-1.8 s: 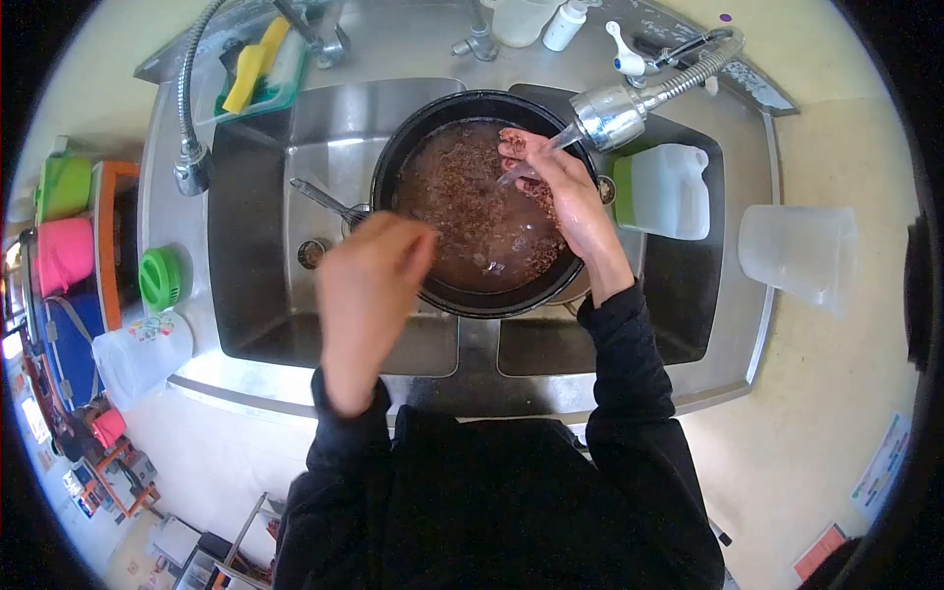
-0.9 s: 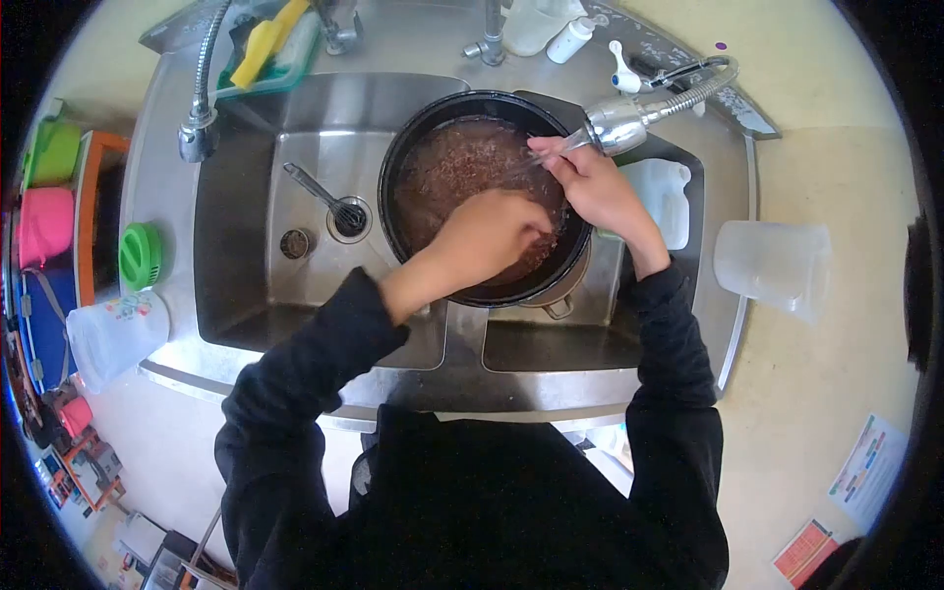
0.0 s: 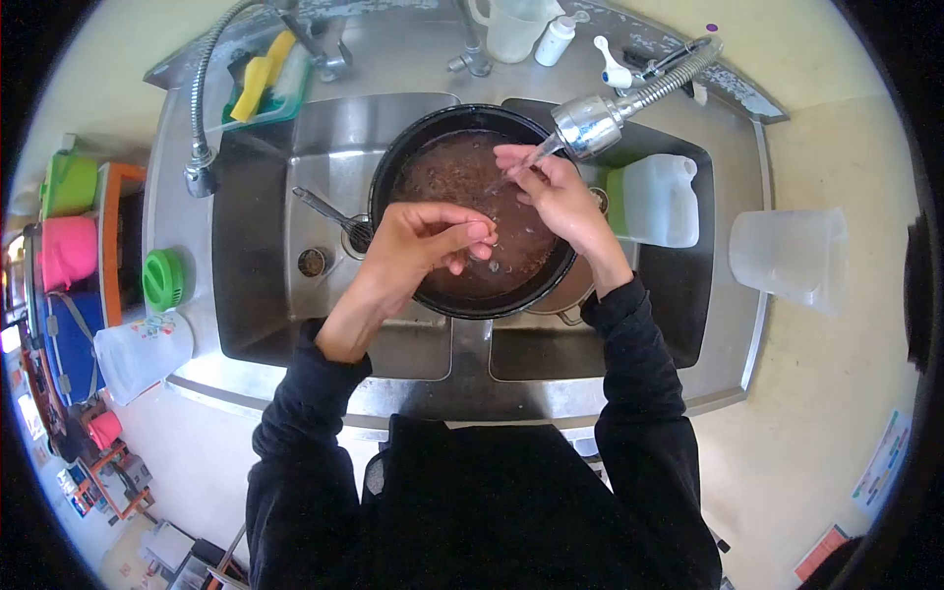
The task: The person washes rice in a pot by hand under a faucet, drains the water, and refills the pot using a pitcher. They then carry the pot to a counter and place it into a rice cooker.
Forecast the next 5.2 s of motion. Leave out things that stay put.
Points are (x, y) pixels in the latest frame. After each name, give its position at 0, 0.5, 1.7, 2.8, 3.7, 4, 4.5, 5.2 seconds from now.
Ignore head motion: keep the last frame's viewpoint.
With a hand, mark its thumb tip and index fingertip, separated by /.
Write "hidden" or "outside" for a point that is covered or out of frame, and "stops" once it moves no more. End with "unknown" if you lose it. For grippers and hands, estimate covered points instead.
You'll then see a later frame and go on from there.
left hand: (481, 227)/(488, 227) (430, 242)/(462, 243) (353, 247)/(357, 225) (446, 194)/(463, 195) (316, 232)/(307, 217) (358, 229)/(359, 213) (382, 230)/(388, 202) (447, 158)/(484, 160)
right hand: (515, 167)/(498, 153) (502, 167)/(484, 160) (524, 173)/(511, 151) (516, 172)/(499, 158) (485, 197)/(476, 167) (462, 198)/(459, 173) (460, 216)/(456, 184) (464, 192)/(453, 176)

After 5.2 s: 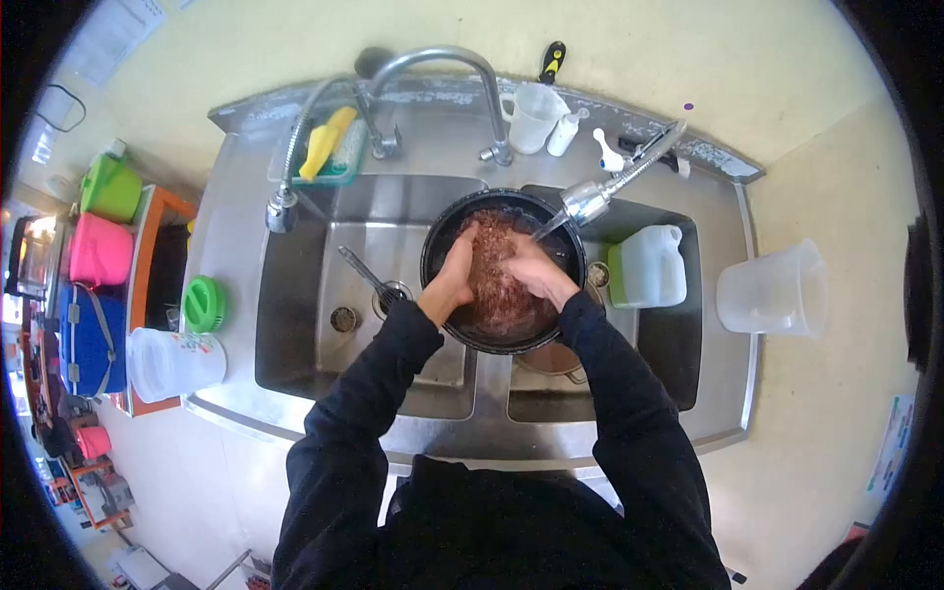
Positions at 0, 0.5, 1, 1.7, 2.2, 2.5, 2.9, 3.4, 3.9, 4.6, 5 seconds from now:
left hand: (481, 229)/(509, 233) (473, 262)/(466, 248) (503, 268)/(508, 232) (483, 270)/(507, 272) (462, 242)/(504, 241) (463, 239)/(504, 239) (466, 239)/(505, 239) (459, 244)/(496, 241) (456, 242)/(493, 237) (461, 243)/(488, 238) (469, 248)/(490, 248)
right hand: (493, 258)/(484, 245) (517, 250)/(526, 230) (487, 242)/(480, 230) (519, 281)/(516, 272) (521, 249)/(503, 245) (522, 242)/(507, 244) (524, 240)/(506, 241) (530, 290)/(519, 259) (506, 284)/(499, 271) (525, 278)/(527, 269) (544, 274)/(548, 268)

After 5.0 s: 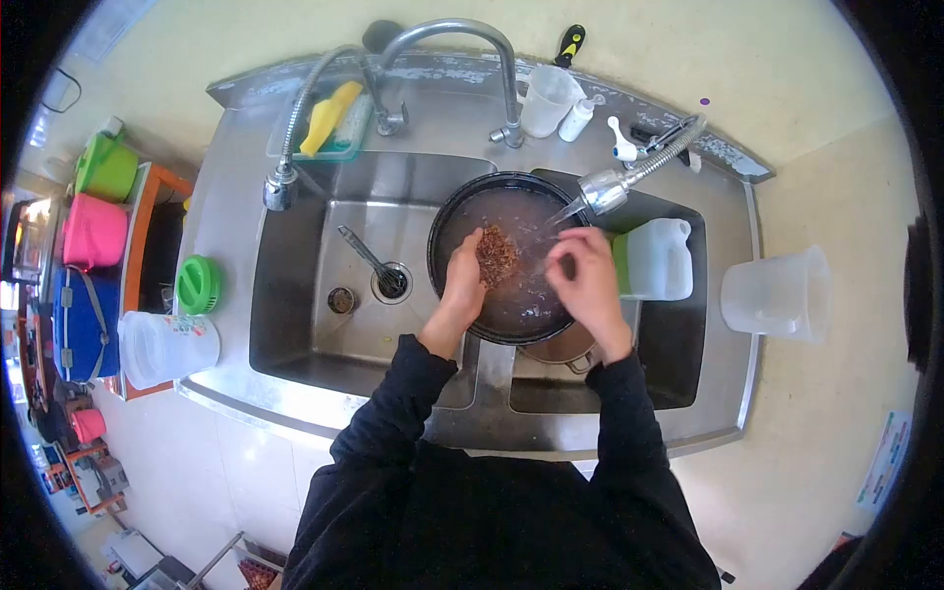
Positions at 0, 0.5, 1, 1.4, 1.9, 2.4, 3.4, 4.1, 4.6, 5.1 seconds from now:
left hand: (477, 232)/(498, 233) (461, 229)/(478, 232) (483, 252)/(509, 253) (490, 230)/(516, 232) (494, 263)/(518, 255) (509, 264)/(501, 245) (507, 256)/(516, 239) (502, 234)/(503, 244) (493, 263)/(495, 257) (502, 218)/(527, 236)
right hand: (556, 263)/(560, 257) (633, 292)/(637, 271) (529, 269)/(529, 260) (515, 246)/(516, 234) (537, 271)/(537, 240) (528, 251)/(532, 243) (523, 240)/(514, 235) (533, 228)/(528, 235) (530, 256)/(526, 249) (509, 259)/(504, 244)

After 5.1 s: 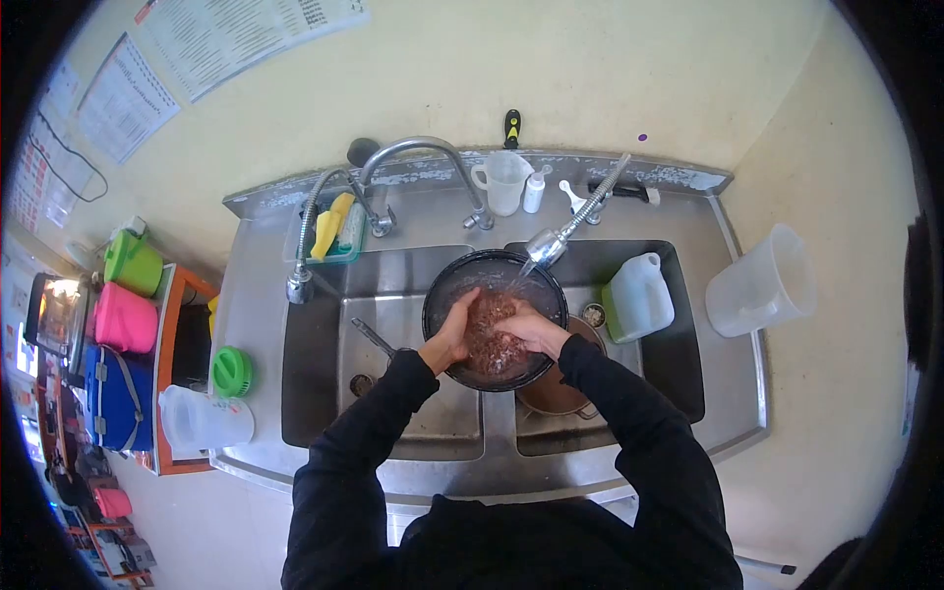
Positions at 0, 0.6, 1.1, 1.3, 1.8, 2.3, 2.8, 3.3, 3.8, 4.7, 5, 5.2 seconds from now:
black pot of red rice: (494, 320) (494, 320) (494, 320) (494, 320) (490, 337) (493, 394) (504, 407) (515, 407) stops
left hand: (478, 290)/(504, 301) (463, 327)/(473, 314) (471, 342)/(470, 336) (451, 322)/(441, 315) (429, 353)/(425, 364) (432, 415)/(433, 435) (461, 432)/(461, 455) (474, 430)/(473, 454) (479, 430)/(476, 456) (484, 432)/(480, 455) stops
right hand: (490, 322)/(486, 311) (517, 330)/(511, 300) (518, 335)/(515, 331) (537, 319)/(532, 307) (555, 317)/(556, 300) (558, 360)/(553, 344) (566, 368)/(557, 355) (583, 367)/(564, 351) stops

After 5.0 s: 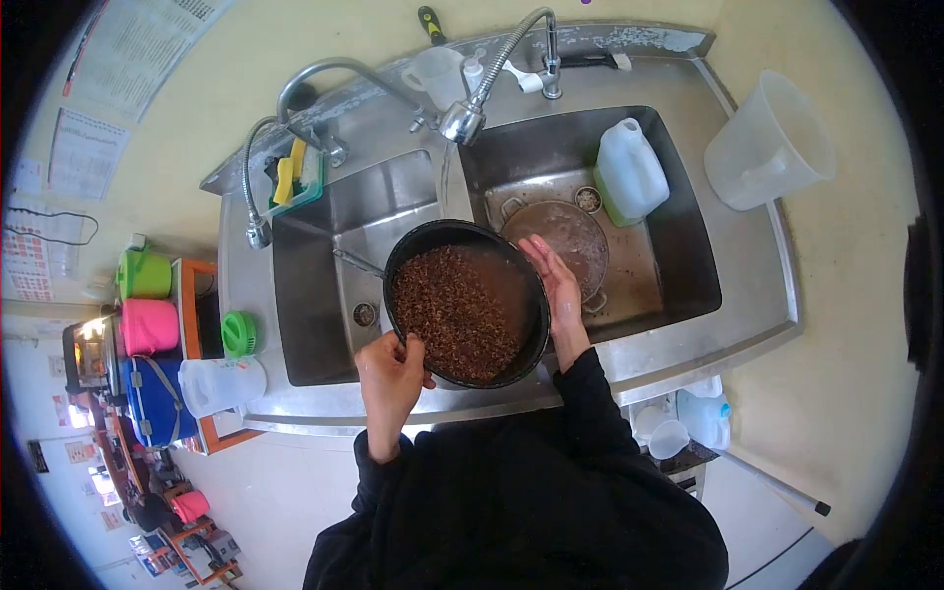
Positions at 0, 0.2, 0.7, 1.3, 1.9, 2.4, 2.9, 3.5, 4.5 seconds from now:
black pot of red rice: (466, 304) (468, 303) (471, 302) (472, 300) (476, 299) (478, 298) (480, 297) (485, 296) (519, 295)
left hand: (416, 334)/(419, 360) (419, 331)/(419, 360) (424, 329)/(423, 359) (429, 324)/(427, 353) (435, 321)/(433, 350) (440, 320)/(436, 348) (443, 319)/(440, 349) (448, 313)/(443, 345) (488, 316)/(481, 342)

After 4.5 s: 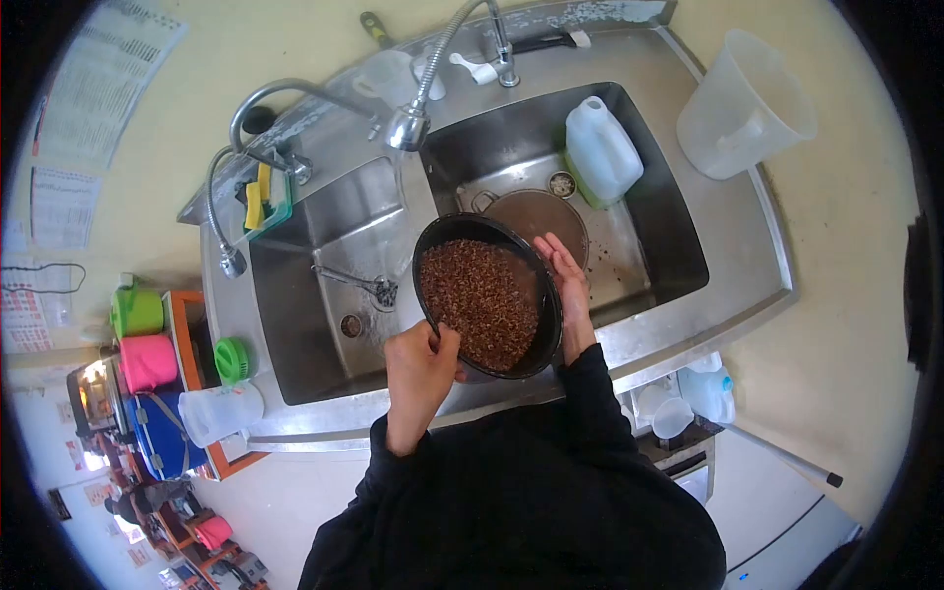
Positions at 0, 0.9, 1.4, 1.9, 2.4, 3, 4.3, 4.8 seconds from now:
black pot of red rice: (487, 296) (457, 311) (442, 318) (447, 314) (448, 311) (449, 309) (449, 301) (418, 322)
left hand: (450, 325)/(447, 351) (417, 345)/(419, 375) (401, 350)/(404, 381) unknown
right hand: (558, 251)/(548, 236) (533, 257)/(522, 241) (518, 261)/(505, 245) (520, 260)/(507, 245) (520, 261)/(508, 246) (522, 261)/(510, 246) (523, 262)/(511, 246) (496, 276)/(508, 242)

